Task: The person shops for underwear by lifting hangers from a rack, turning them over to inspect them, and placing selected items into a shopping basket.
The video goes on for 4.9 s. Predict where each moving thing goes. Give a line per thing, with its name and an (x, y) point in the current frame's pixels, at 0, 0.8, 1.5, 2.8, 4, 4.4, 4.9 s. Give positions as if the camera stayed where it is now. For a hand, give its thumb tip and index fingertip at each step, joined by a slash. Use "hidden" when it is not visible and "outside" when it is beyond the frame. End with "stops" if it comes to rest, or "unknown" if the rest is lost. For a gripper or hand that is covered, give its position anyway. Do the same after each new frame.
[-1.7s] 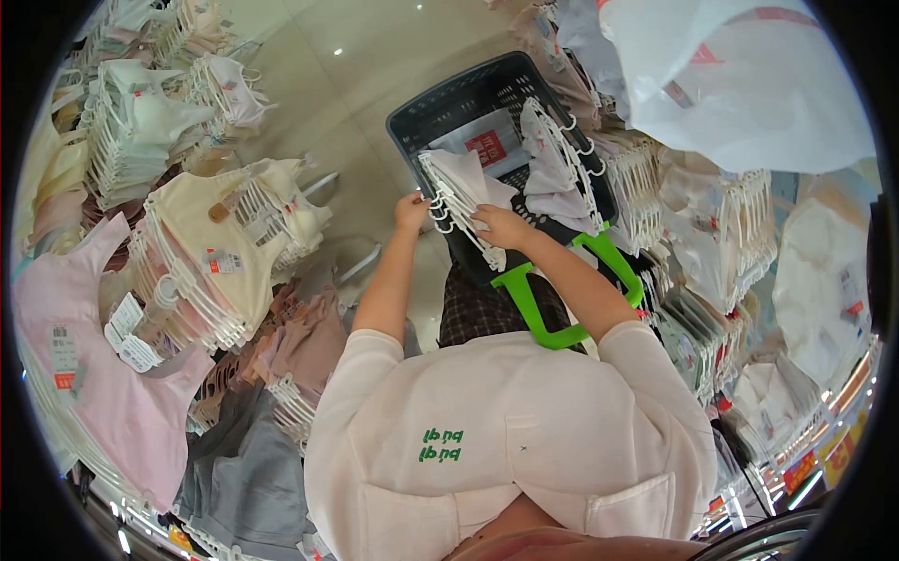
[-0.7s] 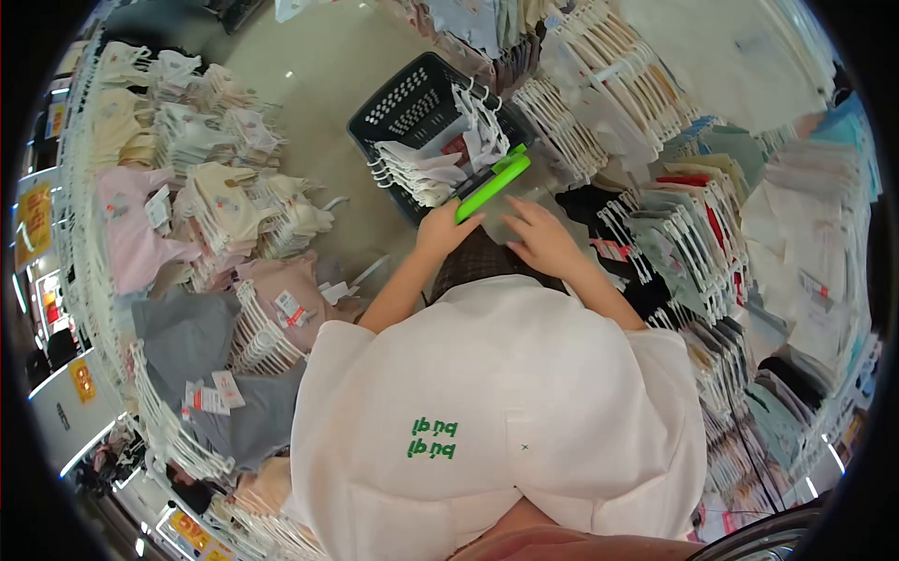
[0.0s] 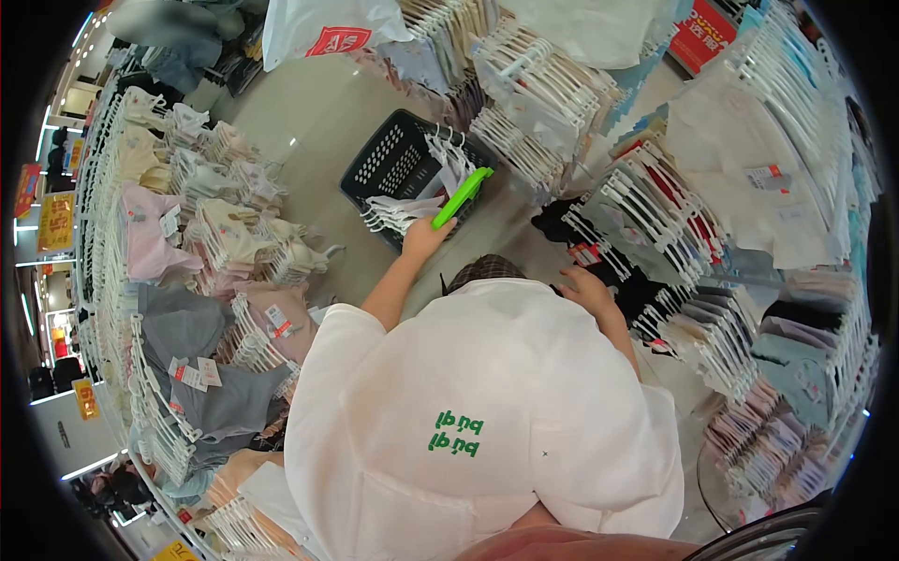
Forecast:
black shopping basket with green handle: (414, 180) (436, 198) (430, 191) (380, 164) (361, 151) (366, 138) (361, 134)
white underwear on hanger: (449, 163) (449, 163) (449, 163) (449, 163) (449, 163) (439, 149) (439, 147)
left hand: (455, 222)/(439, 229) (487, 246)/(489, 265) (472, 258)/(470, 266) (414, 244)/(428, 234) (397, 227)/(406, 219) stops
right hand: (562, 287)/(562, 272) (506, 255)/(488, 227) (498, 248)/(487, 229) (451, 215)/(439, 196) (423, 153)/(422, 149) (426, 146)/(436, 140) (431, 132)/(437, 131)

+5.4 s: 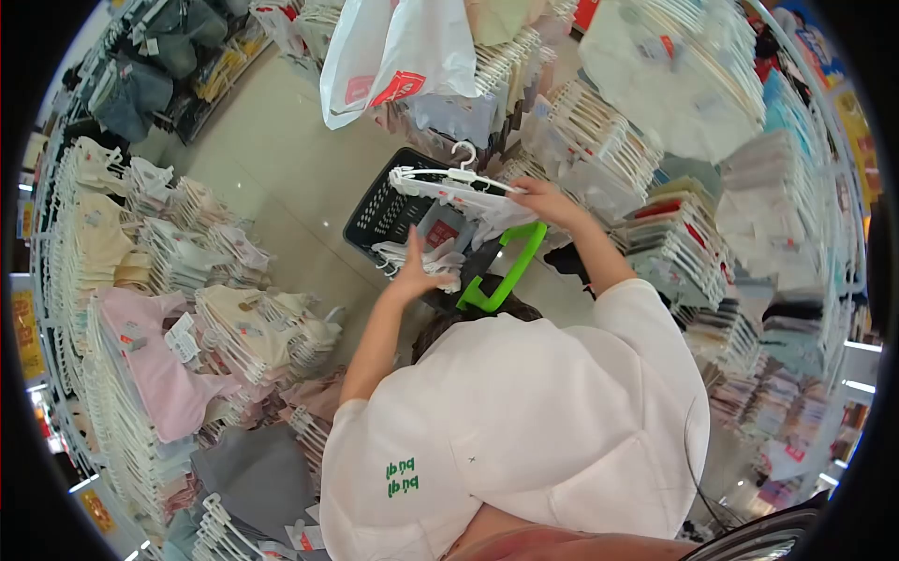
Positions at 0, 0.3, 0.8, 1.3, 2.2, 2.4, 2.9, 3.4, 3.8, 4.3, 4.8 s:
black shopping basket with green handle: (428, 229) (428, 229) (428, 229) (428, 229) (428, 229) (428, 229) (465, 239) (462, 246) (478, 254) (471, 248) (471, 248)
white underwear on hanger: (471, 201) (478, 186) (522, 169) (538, 189) (561, 203) (580, 224) (635, 219) (632, 219) (613, 217) (513, 243) (442, 315)
left hand: (454, 281)/(410, 229) (445, 227)/(394, 177) (510, 254)/(507, 237) (570, 270)/(567, 255) (605, 288)/(602, 276) (591, 295)/(588, 288) (515, 290)/(497, 281) (539, 304)/(521, 299) (571, 331)/(552, 325) (557, 293)/(551, 267) (467, 281)/(463, 282)
right hand: (511, 198)/(508, 194) (599, 217)/(590, 210) (689, 227)/(680, 217) (724, 235)/(716, 231) (745, 268)/(739, 264) (739, 288)/(733, 283) (746, 298)/(742, 294) (737, 288)/(733, 281) (715, 273)/(711, 267) (625, 293)/(619, 283) (512, 302)/(509, 302)

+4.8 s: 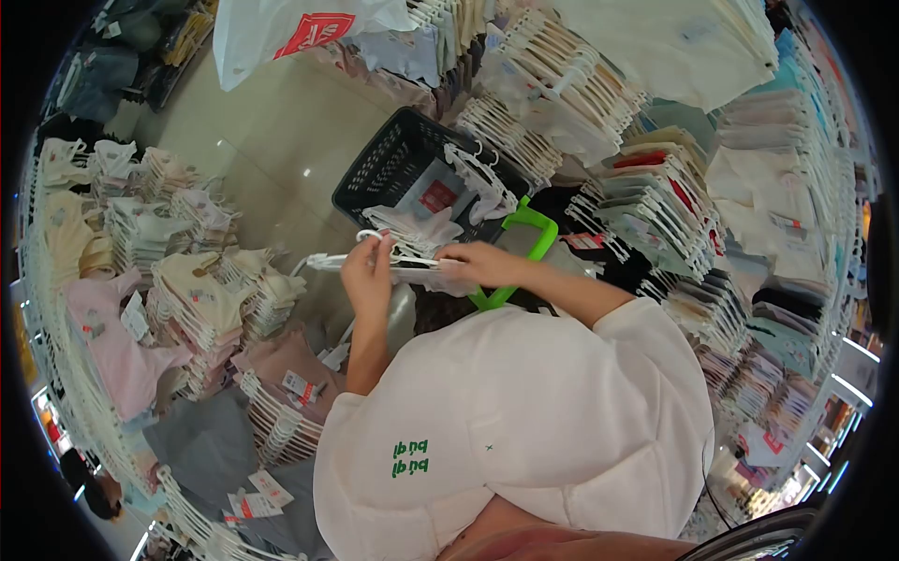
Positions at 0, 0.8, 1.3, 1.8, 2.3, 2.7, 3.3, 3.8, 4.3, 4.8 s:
white underwear on hanger: (400, 266) (352, 245) (363, 239) (416, 277) (582, 298) (621, 315) (586, 398) (566, 375) (575, 330) (507, 332)
white underwear on hanger: (480, 182) (466, 172) (476, 168) (586, 151) (707, 236) (713, 291) (703, 387) (749, 317) (754, 292) (776, 111)
left hand: (387, 239)/(385, 241) (335, 243)/(337, 242) (341, 246)/(341, 242) (388, 254)/(390, 250) (627, 240)/(612, 226) (664, 303)/(652, 287) (603, 380)/(607, 369) (549, 381)/(553, 366) (541, 327)/(541, 309) (469, 350)/(463, 335)
right hand: (445, 262)/(444, 262) (492, 186)/(495, 182) (501, 154)/(506, 152) (681, 167)/(680, 159) (795, 270)/(794, 257) (778, 323)/(779, 310) (746, 391)/(748, 381) (770, 314)/(773, 305) (769, 268)/(771, 258) (801, 80)/(793, 61)

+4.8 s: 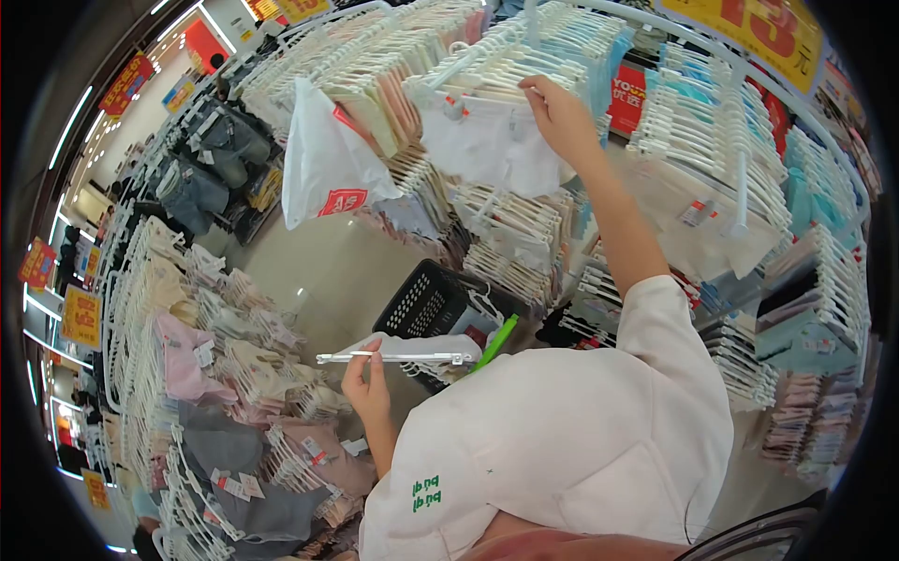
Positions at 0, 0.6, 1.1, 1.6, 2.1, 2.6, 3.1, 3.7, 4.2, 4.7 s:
white underwear on hanger: (407, 353) (413, 356) (454, 306) (551, 277) (601, 276) (559, 224) (486, 151) stops
white underwear on hanger: (492, 140) (479, 147) (471, 153) (471, 153) (471, 153) (471, 153) hidden hidden hidden hidden
left hand: (376, 355)/(376, 348) (374, 339)/(376, 333) (438, 283)/(437, 271) (502, 165)/(492, 135) (534, 111)/(530, 93) (480, 195)/(478, 177) (417, 379)/(416, 372) (425, 382)/(421, 385) (408, 376)/(406, 381) (406, 364)/(405, 367)
right hand: (532, 95)/(525, 89) (524, 119)/(527, 97) (489, 327)/(476, 301) (588, 278)/(583, 264) (659, 299)/(654, 280) (618, 225)/(612, 204) (503, 115)/(490, 97) (494, 234)/(481, 216) (486, 310)/(490, 302) (493, 298)/(497, 299)

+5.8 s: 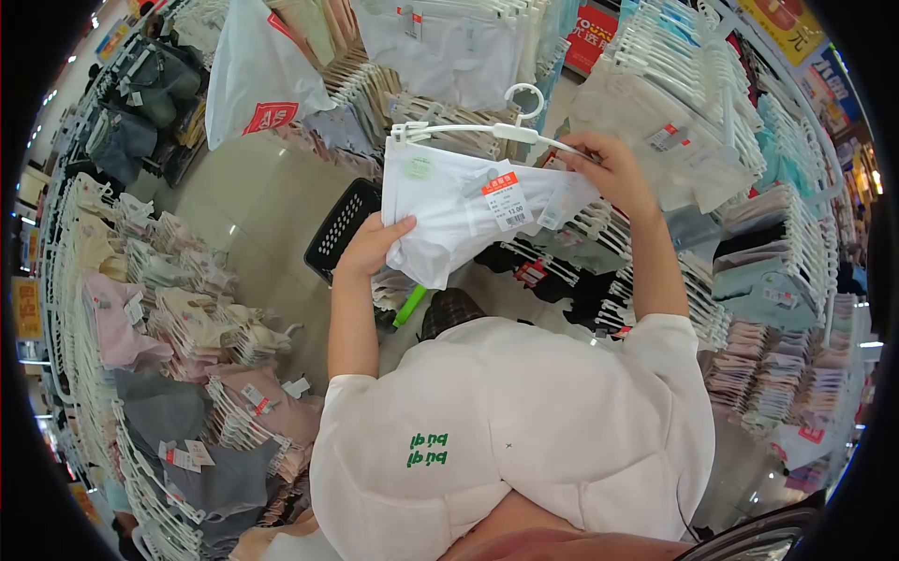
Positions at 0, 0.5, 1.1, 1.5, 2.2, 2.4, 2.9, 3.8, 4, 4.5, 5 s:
black shopping basket with green handle: (351, 238) (351, 238) (351, 238) (351, 238) (351, 238) (372, 247) (364, 244) (357, 240) (355, 241) (371, 235) (371, 235)
white underwear on hanger: (475, 203) (433, 98) (434, 47) (426, 57) stops
beige underwear on hanger: hidden hidden hidden hidden (363, 282) (360, 280) (355, 277) (359, 278) (344, 271) (338, 236) (443, 204)
left hand: (410, 218)/(420, 210) (352, 179)/(360, 177) (366, 249)/(371, 246) (381, 263)/(385, 261) (377, 309)/(370, 310) (372, 292)/(364, 295) (361, 274)/(353, 283) (340, 275)/(339, 281) (333, 275)/(330, 282) (363, 249)/(356, 257) (467, 256)/(455, 252)
right hand: (567, 157)/(560, 146) (516, 40)/(497, 16) (459, 5)/outside outside (409, 269)/(407, 264) (410, 273)/(413, 273) (412, 274)/(411, 275) (411, 276)/(411, 275) (411, 276)/(411, 275) (393, 277)/(378, 231) (470, 292)/(464, 243)

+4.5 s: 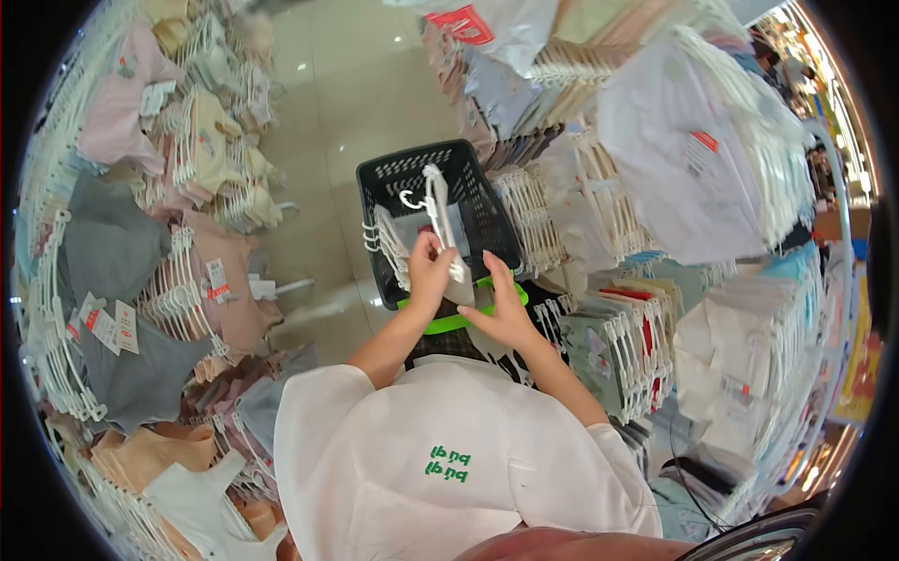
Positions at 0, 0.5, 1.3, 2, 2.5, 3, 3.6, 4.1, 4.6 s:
beige underwear on hanger: (442, 217) (602, 337) (688, 474) (749, 443) (749, 427) (754, 469) stops
left hand: (452, 247)/(439, 250) (573, 383)/(568, 374) (703, 392)/(717, 373) (768, 351)/(778, 337) (761, 338)/(772, 324) (765, 407)/(792, 400) (750, 415)/(782, 415) stops
right hand: (466, 309)/(490, 255) (552, 417)/(589, 384) (694, 509)/(701, 483) (746, 471)/(752, 457) (744, 456)/(748, 445) (761, 443)/(781, 444) (788, 435)/(799, 429) (808, 383)/(816, 372) (808, 387)/(813, 381)

